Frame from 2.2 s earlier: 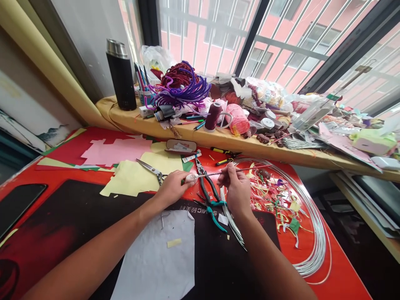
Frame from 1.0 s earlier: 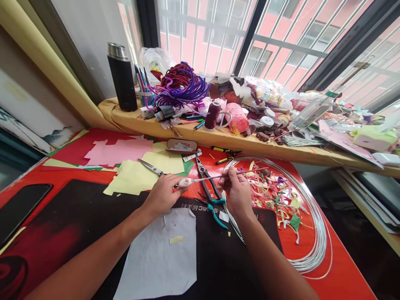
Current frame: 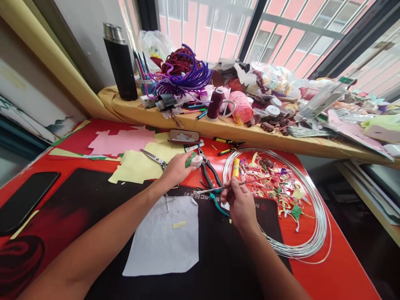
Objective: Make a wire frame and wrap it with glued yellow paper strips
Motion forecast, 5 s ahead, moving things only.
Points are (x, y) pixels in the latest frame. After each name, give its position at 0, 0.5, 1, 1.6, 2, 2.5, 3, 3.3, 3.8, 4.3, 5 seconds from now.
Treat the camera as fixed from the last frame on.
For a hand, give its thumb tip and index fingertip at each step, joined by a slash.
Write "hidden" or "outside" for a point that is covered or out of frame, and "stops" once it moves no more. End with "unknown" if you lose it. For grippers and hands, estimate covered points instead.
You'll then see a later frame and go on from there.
red-handled paintbrush: (233, 186) (228, 196) (231, 202) (232, 202) (231, 203) (230, 204) (231, 204) (229, 205) (228, 208) stops
small yellow paper strip: (179, 225) (179, 225) (179, 225) (180, 225) (180, 225) (180, 225) (179, 228) (178, 227) (178, 236) (177, 236) (174, 208)
left hand: (194, 166)/(195, 153) (175, 219)/(181, 221) (178, 224)/(185, 225) (176, 224)/(185, 225) (175, 226)/(185, 224) (174, 228)/(181, 222) (178, 228)/(176, 228) (175, 229)/(176, 225) (176, 234)/(175, 235) (174, 233)/(175, 238) (174, 211)/(173, 207)
right hand: (235, 176)/(226, 185) (230, 186)/(225, 196) (233, 192)/(228, 201) (232, 191)/(226, 200) (231, 193)/(225, 202) (229, 195)/(223, 203) (229, 195)/(223, 204) (228, 198)/(221, 206) (227, 200)/(221, 209) stops

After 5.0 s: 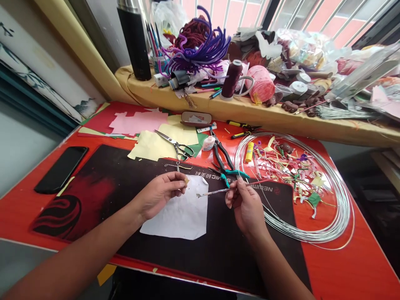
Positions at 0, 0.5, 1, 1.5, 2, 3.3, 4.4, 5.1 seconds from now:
red-handled paintbrush: (241, 187) (239, 181) (241, 180) (239, 180) (237, 181) (222, 203) (226, 197) (227, 196)
small yellow paper strip: (186, 180) (182, 179) (184, 179) (182, 181) (182, 185) (189, 180) (195, 179) (195, 179)
right hand: (239, 177)/(232, 187) (239, 172)/(229, 182) (234, 173)/(224, 181) (233, 174)/(223, 182) (231, 174)/(222, 183) (196, 183)/(196, 187) (203, 180)/(202, 185) (202, 181)/(203, 187)

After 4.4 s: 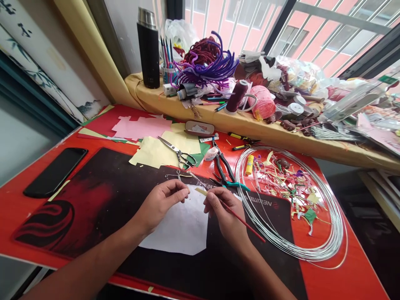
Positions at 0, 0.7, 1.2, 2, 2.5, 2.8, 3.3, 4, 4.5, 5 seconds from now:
red-handled paintbrush: (231, 212) (233, 210) (232, 209) (246, 208) (240, 211) (235, 207) stops
small yellow paper strip: (201, 191) (200, 191) (195, 191) (191, 203) stops
left hand: (189, 189)/(189, 194) (196, 193)/(195, 192) (191, 187)/(190, 191) (185, 201)/(185, 203) stops
right hand: (209, 193)/(207, 198) (209, 193)/(208, 199) (209, 193)/(207, 199) (245, 199)/(231, 206) (226, 202)/(217, 211) (221, 199)/(214, 210) (222, 201)/(217, 215) (226, 197)/(219, 210) (223, 198)/(216, 210) (223, 199)/(218, 213)

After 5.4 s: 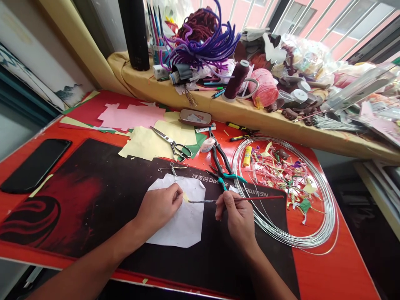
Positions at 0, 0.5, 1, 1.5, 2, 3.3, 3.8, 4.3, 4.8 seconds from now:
red-handled paintbrush: (238, 199) (268, 147) (258, 130) (247, 115) (232, 103) (217, 121) stops
small yellow paper strip: (186, 199) (186, 198) (186, 198) (186, 198) (186, 198) hidden (187, 197) (182, 194) (181, 192)
right hand: (225, 190)/(217, 205) (249, 135)/(237, 149) (238, 120)/(230, 137) (227, 110)/(225, 132) (215, 103)/(218, 125) (177, 202)/(172, 202) unknown

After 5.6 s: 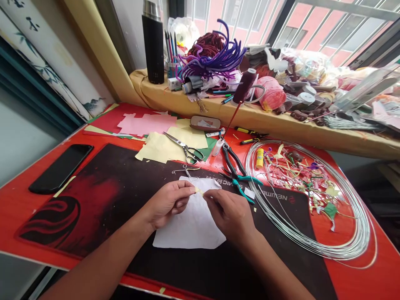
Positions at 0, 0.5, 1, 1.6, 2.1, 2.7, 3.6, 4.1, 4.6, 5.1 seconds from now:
small yellow paper strip: (200, 192) (204, 191) (210, 190) (212, 188) (211, 189) (203, 198) (206, 195) (208, 196) (209, 198) (211, 200)
small bent wire frame: (186, 171) (186, 171) (186, 171) (186, 171) (187, 170) (202, 180) (214, 190) stops
left hand: (198, 187)/(192, 193) (199, 188)/(191, 194) (177, 167)/(176, 173) (182, 164)/(182, 161) (187, 168)/(185, 167) (205, 176)/(200, 176) (216, 186)/(212, 189) (218, 187)/(212, 189) stops
right hand: (208, 196)/(203, 199) (212, 195)/(209, 197) (214, 190)/(215, 194) (218, 188)/(218, 192) (216, 190)/(216, 193) (210, 197)/(211, 200) (212, 194)/(213, 199) (214, 193)/(215, 198) stops

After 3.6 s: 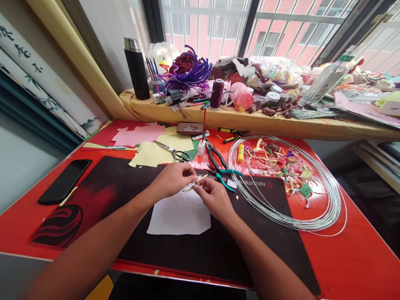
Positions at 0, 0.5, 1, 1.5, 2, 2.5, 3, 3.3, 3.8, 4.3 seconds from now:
left hand: (196, 178)/(193, 181) (198, 179)/(194, 182) (199, 178)/(195, 182) (199, 181)/(195, 183) (198, 180)/(194, 184) (194, 174)/(189, 178) (198, 172)/(191, 177) (194, 171)/(189, 177) (190, 173)/(185, 177) (190, 175)/(185, 176)
right hand: (194, 185)/(196, 191) (196, 184)/(198, 190) (196, 185)/(198, 189) (196, 185)/(200, 190) (196, 186)/(198, 189) (192, 188)/(196, 188) (188, 193)/(193, 189) (191, 191)/(195, 188) (196, 188)/(194, 184) (199, 185)/(196, 186)

